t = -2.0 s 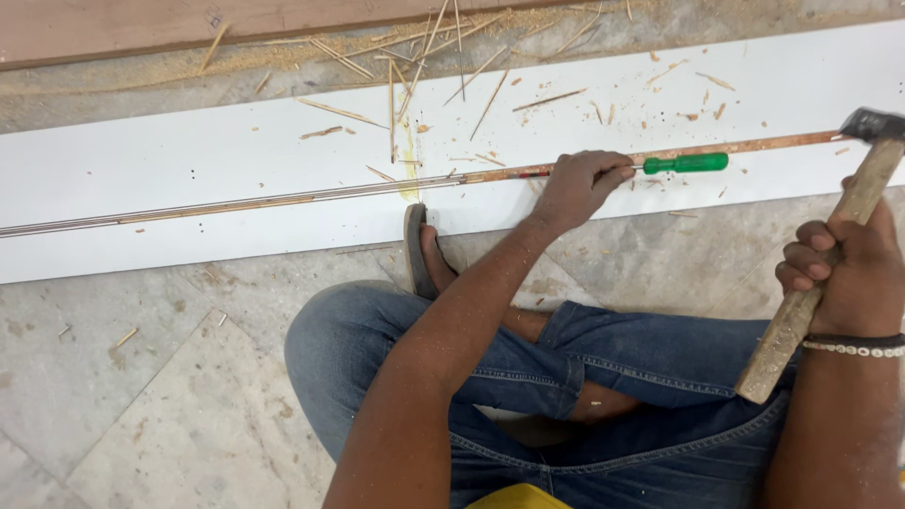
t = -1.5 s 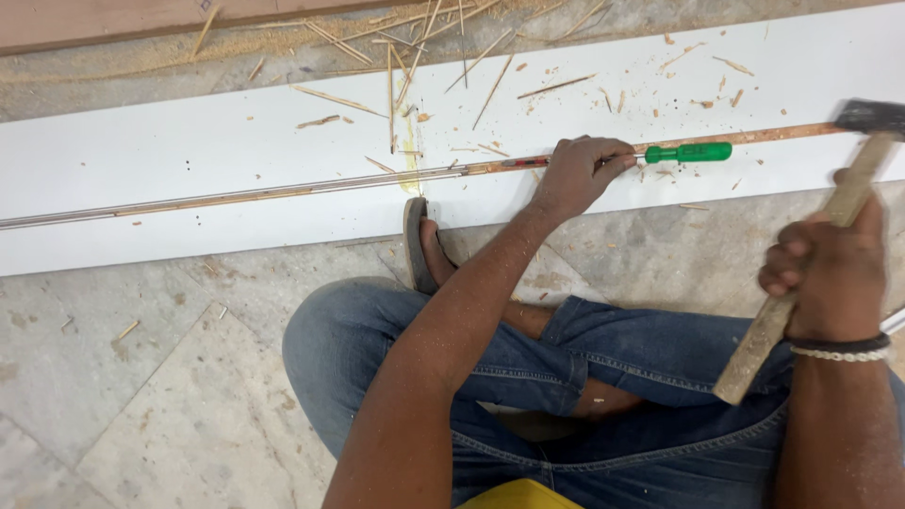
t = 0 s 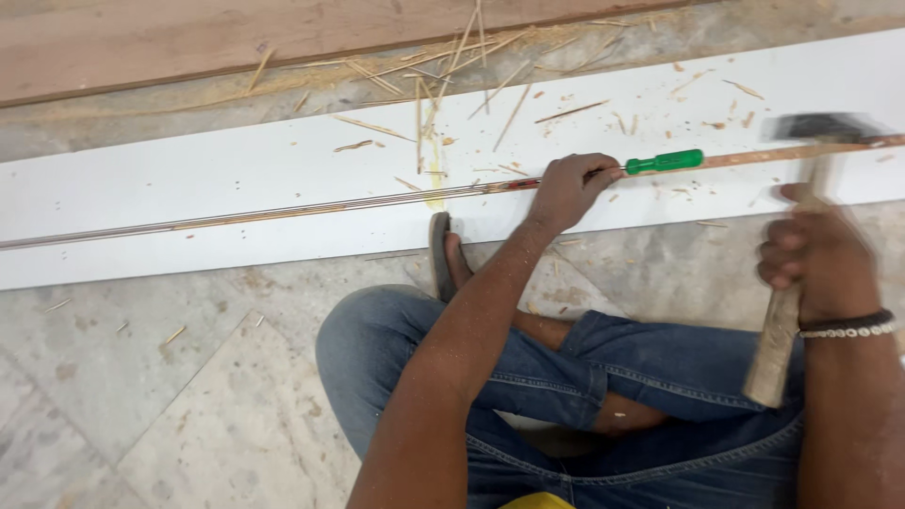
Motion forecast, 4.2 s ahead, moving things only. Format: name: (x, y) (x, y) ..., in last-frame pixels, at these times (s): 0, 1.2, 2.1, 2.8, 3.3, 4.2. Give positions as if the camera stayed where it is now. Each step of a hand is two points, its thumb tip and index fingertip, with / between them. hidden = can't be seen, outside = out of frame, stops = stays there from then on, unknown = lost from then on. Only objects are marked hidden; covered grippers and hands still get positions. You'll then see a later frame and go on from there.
long screwdriver with green handle: (605, 173) (615, 158) (607, 164) (608, 145) (608, 154) (599, 157)
hammer with light wooden handle: (795, 262) (825, 269) (807, 264) (807, 267) (794, 259) (805, 237)
left hand: (620, 175)/(617, 170) (630, 162)/(624, 157) (623, 162)/(619, 157) (622, 145)/(617, 142) (623, 148)/(620, 144) (618, 158)/(614, 152)
right hand: (778, 223)/(763, 194) (837, 207)/(810, 185) (828, 199)/(810, 188) (820, 203)/(807, 186) (812, 191)/(792, 195) (809, 165)/(793, 163)

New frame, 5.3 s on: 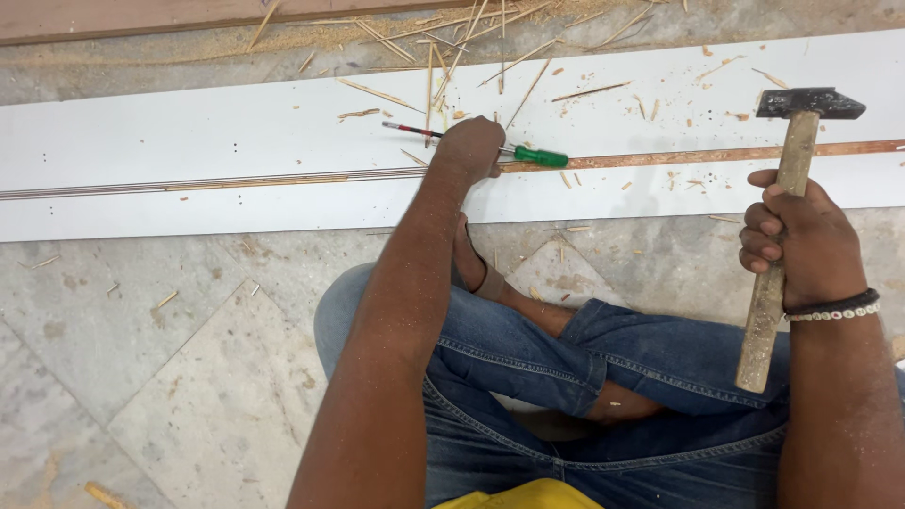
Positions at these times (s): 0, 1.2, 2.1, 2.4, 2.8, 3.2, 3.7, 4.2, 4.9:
long screwdriver with green handle: (478, 144) (688, 204) (653, 192) (656, 190) (637, 184) (637, 186) (610, 232) (602, 246) (581, 257)
hammer with light wooden handle: (779, 238) outside (842, 312) (815, 317) (761, 328) (776, 312) (705, 242) stops
left hand: (492, 176)/(486, 159) (703, 209)/(706, 205) (670, 198)/(669, 205) (670, 191)/(672, 198) (656, 188)/(656, 191) (649, 190)/(650, 195) (605, 247)/(620, 240) (527, 88)/(518, 72) (505, 109)/(499, 61)
right hand: (773, 193)/(754, 183) outside (869, 289)/(855, 276) (828, 287)/(816, 270) (753, 280)/(735, 264) (770, 278)/(769, 265) (671, 266)/(674, 248) (621, 287)/(615, 254) (595, 293)/(586, 267)

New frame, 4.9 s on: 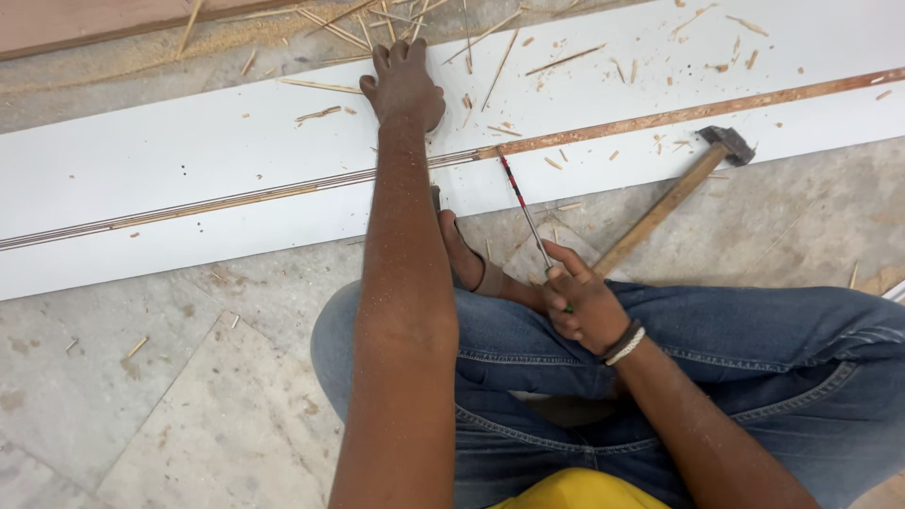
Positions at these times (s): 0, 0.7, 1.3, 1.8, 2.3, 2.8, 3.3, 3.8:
long screwdriver with green handle: (537, 238) (552, 225) (595, 173) (603, 179) (620, 191) (563, 161) (530, 227) (520, 231)
left hand: (434, 91)/(418, 38) (439, 99)/(411, 44) (494, 128)/(467, 64) (505, 120)/(483, 66) (455, 104)/(423, 69) (388, 113)/(374, 60) (392, 123)/(370, 37) (390, 120)/(366, 39)
right hand: (556, 273)/(544, 246) (577, 260)/(561, 224) (594, 238)/(591, 208) (618, 242)/(616, 211) (658, 206)/(651, 199) (604, 154)/(597, 157) (563, 249)/(545, 239) (551, 262)/(535, 239)

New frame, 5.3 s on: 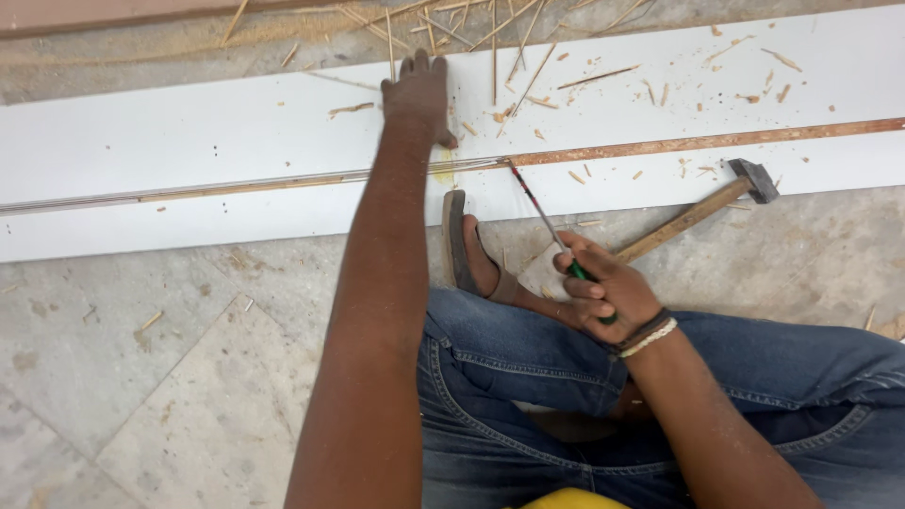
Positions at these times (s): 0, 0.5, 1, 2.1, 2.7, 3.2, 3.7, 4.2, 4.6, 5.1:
long screwdriver with green handle: (561, 245) (543, 229) (556, 239) (549, 229) (546, 230) (546, 227) (573, 248) (788, 203) (832, 206) (876, 217)
left hand: (454, 147)/(437, 53) (449, 131)/(438, 64) (451, 131)/(446, 55) (489, 160)/(483, 123) (491, 145)/(491, 138) (484, 104)/(484, 86) (422, 124)/(386, 48) (443, 154)/(422, 76) (440, 154)/(413, 78) (506, 118)/(472, 67)
right hand: (580, 244)/(558, 235) (550, 251)/(547, 229) (571, 247)/(558, 235) (552, 255)/(551, 234) (547, 254)/(548, 234) (547, 254)/(548, 232) (580, 275)/(572, 249) (823, 250)/(811, 212) (840, 237)/(834, 216) (880, 243)/(886, 230)

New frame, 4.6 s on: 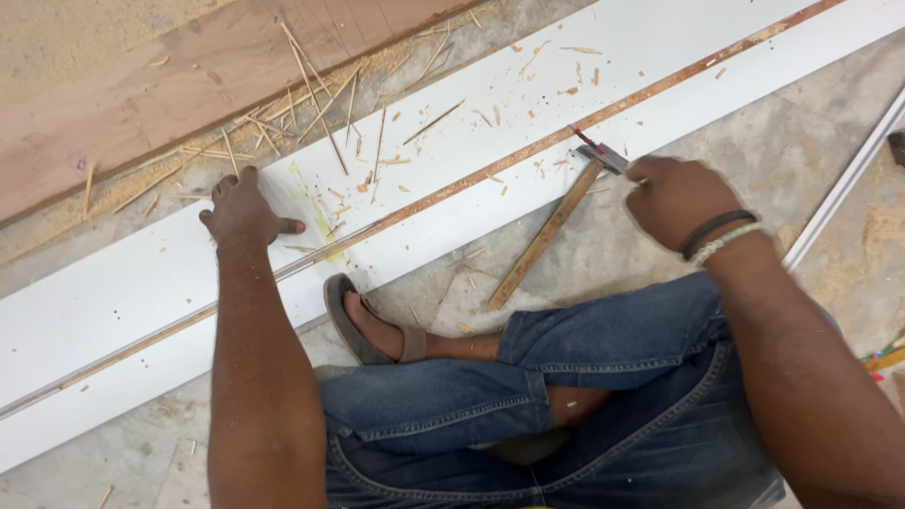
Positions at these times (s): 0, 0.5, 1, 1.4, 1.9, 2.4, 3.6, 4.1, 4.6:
long screwdriver with green handle: (622, 168) (652, 168) (620, 120) (502, 154) (445, 202) (506, 194) (467, 186) (424, 154) (500, 178)
left hand: (306, 232)/(253, 174) (348, 182)/(299, 148) (453, 227)/(426, 169) (386, 208)/(345, 165) (420, 211)/(391, 168) (464, 250)/(429, 162) (467, 179)/(466, 172) (450, 148)/(422, 121) (566, 163)/(547, 153)
right hand: (635, 192)/(630, 175) (660, 189)/(665, 174) (607, 93)/(601, 103) (490, 126)/(490, 153) (435, 193)/(458, 210) (481, 175)/(485, 192) (501, 205)/(511, 164) (566, 228)/(570, 222) (594, 180)/(601, 174)

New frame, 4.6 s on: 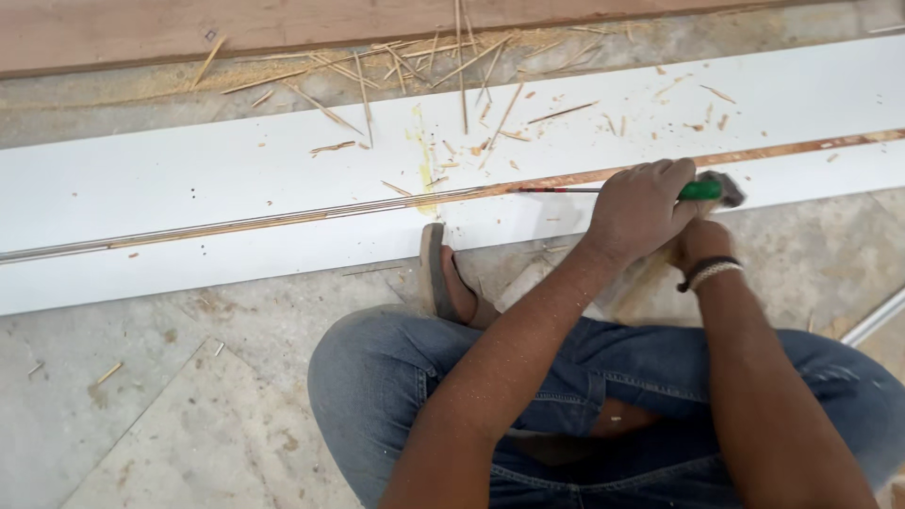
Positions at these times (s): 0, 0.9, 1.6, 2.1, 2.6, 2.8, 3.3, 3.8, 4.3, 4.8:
long screwdriver with green handle: (619, 189) (593, 193) (585, 187) (565, 207) (541, 190) (580, 202) (573, 198) (567, 195) (542, 226) (511, 59)
hammer with light wooden handle: (665, 254) (773, 297) (743, 296) (757, 324) (821, 340) (785, 320) (779, 328) (749, 337) (711, 362) (728, 359)
left hand: (698, 197)/(680, 181) (667, 219)/(643, 207) (655, 211)/(638, 198) (612, 231)/(601, 227) (602, 217)/(587, 209) (641, 218)/(615, 214) (634, 206)/(611, 206) (626, 196)/(607, 196) (582, 255)/(575, 251) (535, 82)/(530, 76)
right hand: (668, 220)/(675, 216) (782, 280)/(754, 297) (744, 250)/(721, 273) (723, 250)/(707, 269) (759, 255)/(726, 250) (737, 262)/(718, 252) (752, 277)/(732, 275) (732, 278)/(716, 278) (678, 269)/(665, 273) (706, 269)/(692, 274)

